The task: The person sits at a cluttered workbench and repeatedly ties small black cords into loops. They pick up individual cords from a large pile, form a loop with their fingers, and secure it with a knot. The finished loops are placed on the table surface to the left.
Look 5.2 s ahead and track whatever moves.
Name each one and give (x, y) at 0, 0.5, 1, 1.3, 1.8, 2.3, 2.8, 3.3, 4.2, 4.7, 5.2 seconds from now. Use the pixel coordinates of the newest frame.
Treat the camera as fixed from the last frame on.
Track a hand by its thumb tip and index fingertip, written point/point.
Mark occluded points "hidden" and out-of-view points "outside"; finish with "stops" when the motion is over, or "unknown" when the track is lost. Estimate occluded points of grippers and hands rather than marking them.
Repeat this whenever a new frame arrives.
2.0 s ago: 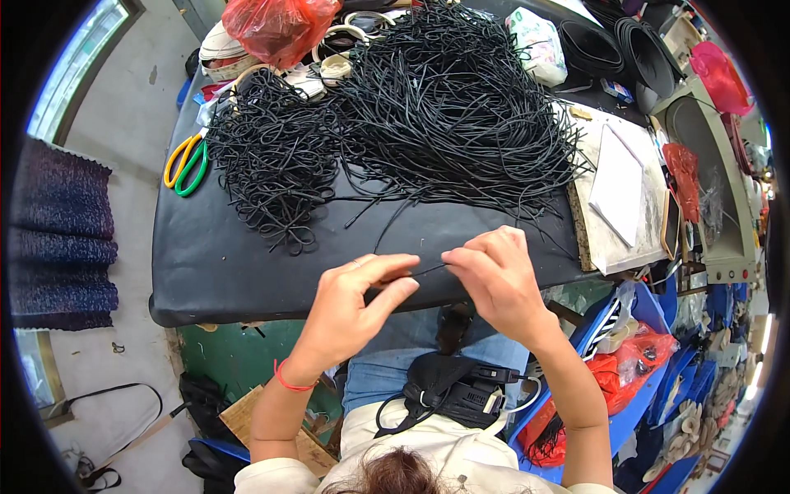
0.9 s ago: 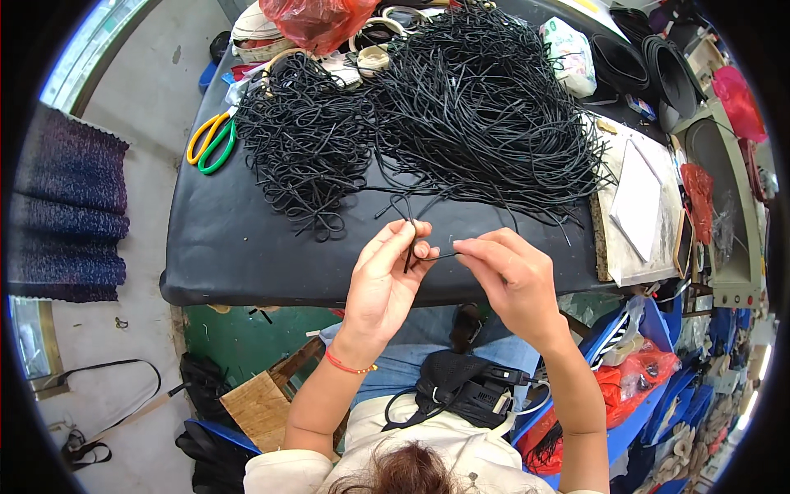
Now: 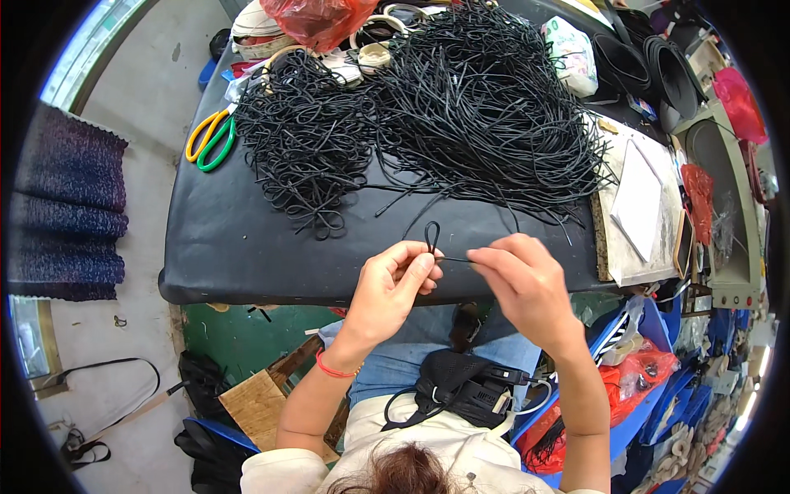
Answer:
black cord: (436, 253) (451, 259) (454, 261) (460, 266) (463, 293) (470, 293) (465, 297) (461, 281) (460, 276) (465, 279) (473, 287)
left hand: (434, 261)/(443, 263) (445, 270)/(455, 253) (445, 270)/(445, 252) (452, 281)/(440, 249) (461, 300)/(458, 272) (461, 310)/(458, 294) (461, 309)/(464, 304) (451, 299)/(455, 285) (452, 278)/(450, 275) (470, 287)/(484, 295) (468, 288)/(480, 289)
right hand: (481, 272)/(478, 260) (468, 281)/(463, 269) (460, 280)/(467, 276) (460, 267)/(470, 262) (473, 268)/(473, 274) (486, 262)/(481, 279) (472, 274)/(472, 290) (481, 260)/(477, 273) (472, 295)/(464, 280) (482, 267)/(467, 257) (498, 247)/(477, 259)

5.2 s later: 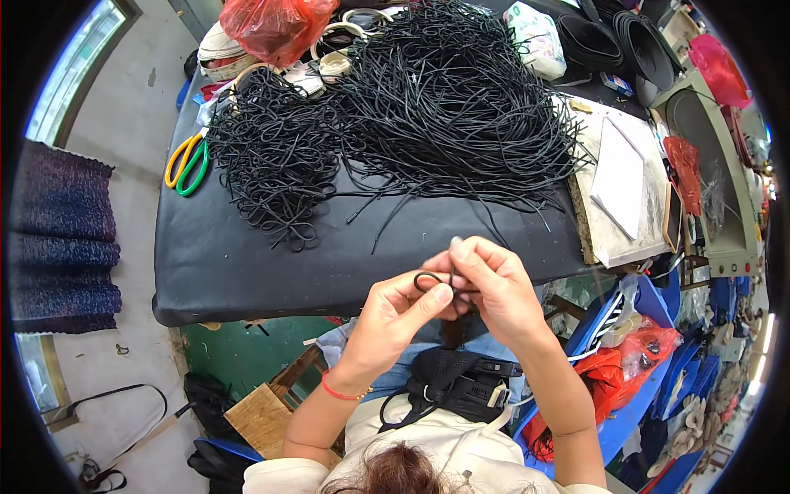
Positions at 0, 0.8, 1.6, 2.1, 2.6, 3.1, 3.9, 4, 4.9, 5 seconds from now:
black cord: (447, 284) (457, 281) (468, 295) (460, 281) (280, 203) hidden hidden hidden hidden hidden
black cord: (492, 221) (492, 221) (492, 221) (492, 221) (485, 195) (467, 259) (432, 253) (430, 252) (441, 260) (446, 269)
left hand: (442, 286)/(455, 285) (445, 285)/(441, 282) (460, 307)/(462, 303) (449, 285)/(453, 287) (293, 195)/(273, 191) (438, 278)/(447, 258) (423, 254)/(436, 248) (415, 251)/(429, 249) (435, 272)/(447, 260) (435, 275)/(445, 266)
right hand: (468, 242)/(449, 256) (462, 289)/(465, 278) (475, 274)/(473, 284) (477, 286)/(469, 277) (489, 197)/(491, 190) (492, 266)/(492, 247) (461, 273)/(451, 252) (458, 275)/(449, 256) (472, 275)/(475, 264) (481, 289)/(479, 277)

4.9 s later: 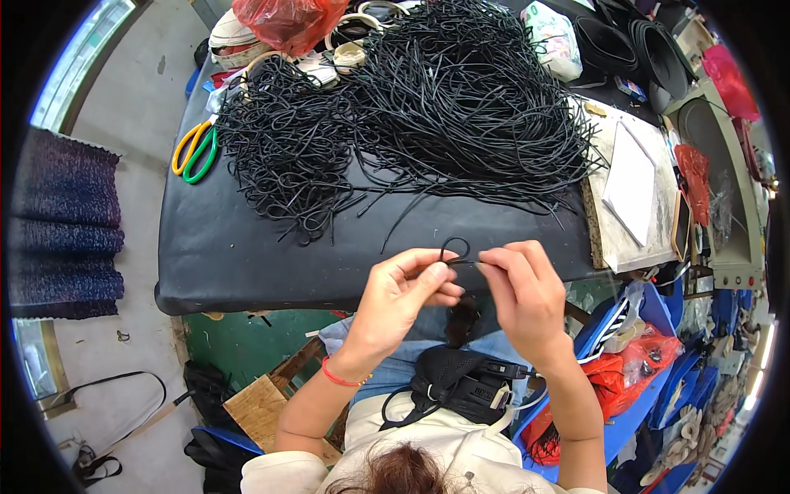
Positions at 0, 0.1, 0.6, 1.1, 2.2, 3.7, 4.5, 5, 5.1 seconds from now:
black cord: (453, 258) (457, 267) (455, 267) (459, 277) (463, 294) (468, 289) stops
left hand: (445, 269)/(457, 258) (444, 273)/(455, 263) (445, 272)/(455, 252) (451, 285)/(450, 269) (462, 308)/(461, 287) (465, 299)/(469, 300) (463, 294)/(466, 291) (462, 295)/(465, 298) (463, 295)/(466, 298)
right hand: (483, 275)/(487, 263) (491, 289)/(490, 277) (474, 290)/(469, 277) (466, 290)/(471, 278) (470, 274)/(470, 275) (477, 278)/(479, 281) (499, 271)/(489, 272) (476, 302)/(473, 292) (479, 301)/(473, 292)

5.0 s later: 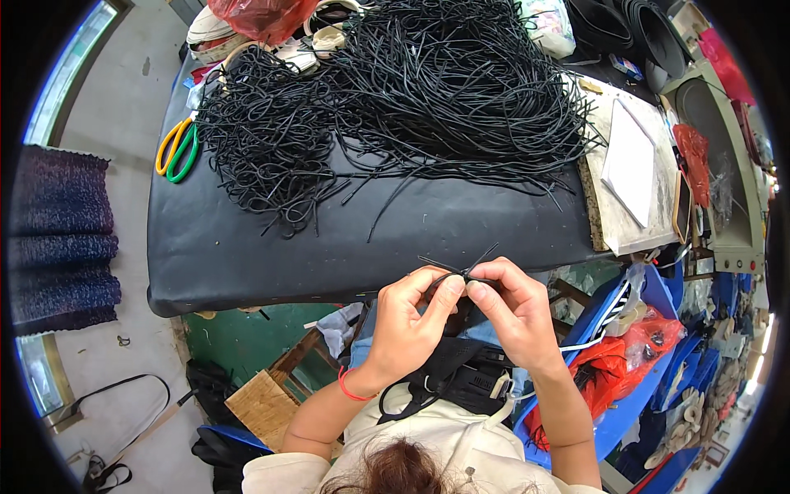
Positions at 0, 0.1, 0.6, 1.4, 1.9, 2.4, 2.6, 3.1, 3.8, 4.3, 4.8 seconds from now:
black cord: (464, 274) (464, 275) (470, 281) (464, 275) (452, 263) (294, 165) hidden hidden hidden hidden hidden
black cord: hidden hidden hidden hidden hidden hidden (446, 164) (419, 258) (404, 232) (419, 255) (421, 252)
left hand: (456, 283)/(459, 285) (457, 283)/(460, 285) (470, 291)/(476, 279) (460, 283)/(464, 287) (407, 243)/(452, 256) (294, 182)/(280, 175) (293, 173)/(257, 156) (398, 250)/(405, 234) (400, 246)/(414, 239) (380, 232)/(392, 230) (411, 257)/(417, 253)
right hand: (471, 290)/(467, 279) (473, 289)/(467, 279) (477, 267)/(470, 264) (478, 264)/(469, 274) (484, 251)/(467, 256) (462, 182)/(462, 170) (458, 170)/(456, 158) (457, 257)/(442, 240) (452, 232)/(453, 217) (459, 251)/(454, 233) (470, 270)/(457, 251)

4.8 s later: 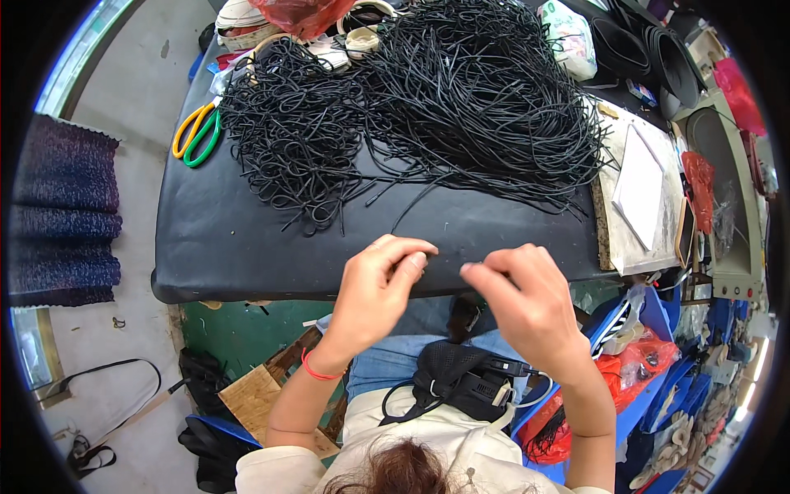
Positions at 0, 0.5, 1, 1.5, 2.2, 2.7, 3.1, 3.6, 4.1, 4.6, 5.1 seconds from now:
black cord: (441, 259) (446, 253) (450, 259) (468, 279) (467, 286) (464, 267) (459, 272) (448, 257) (463, 284) (451, 257) (478, 289)
left hand: (430, 264)/(435, 260) (436, 263)/(445, 245) (447, 273)/(437, 254) (463, 297)/(457, 269) (467, 298)/(475, 292) (459, 284)/(467, 282) (455, 280)/(458, 282) (444, 252)/(460, 249) (459, 287)/(474, 288) (445, 262)/(457, 257) (477, 300)/(480, 296)
right hand: (487, 281)/(478, 261) (464, 292)/(451, 274) (460, 265)/(466, 263) (471, 251)/(469, 256) (476, 259)/(476, 277) (480, 271)/(474, 271) (472, 283)/(464, 271) (465, 284)/(455, 279) (480, 260)/(466, 267) (508, 254)/(501, 253) (482, 275)/(493, 289)

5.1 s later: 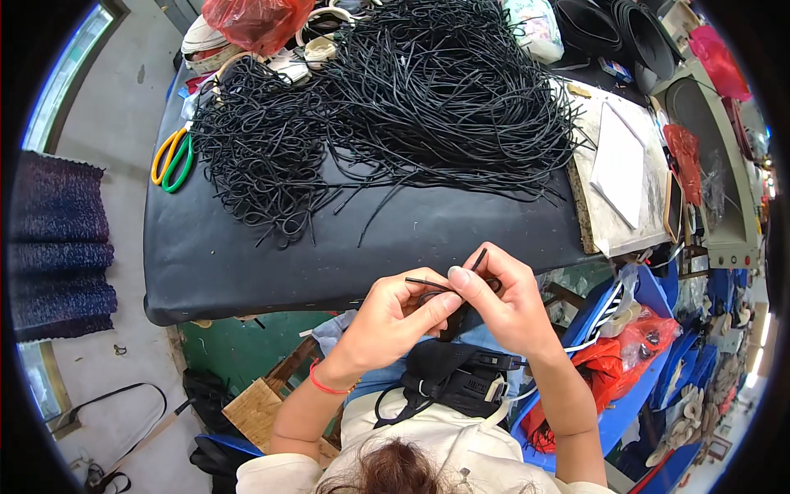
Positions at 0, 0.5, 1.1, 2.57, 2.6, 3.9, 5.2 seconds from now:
black cord: (454, 287) (444, 276) (288, 226) hidden hidden hidden hidden
black cord: hidden hidden hidden (408, 230) (410, 229) (430, 249) (445, 274)
left hand: (454, 297)/(457, 293) (440, 286)/(441, 283) (308, 225)/(295, 223) (395, 234)/(403, 219) (396, 236)/(403, 222) (416, 258)/(426, 242) (444, 288)/(437, 262)
right hand: (456, 272)/(470, 285) (457, 276)/(452, 274) (446, 205)/(448, 191) (429, 246)/(425, 232) (429, 248)/(424, 234) (445, 263)/(439, 253) (445, 243)/(443, 248)

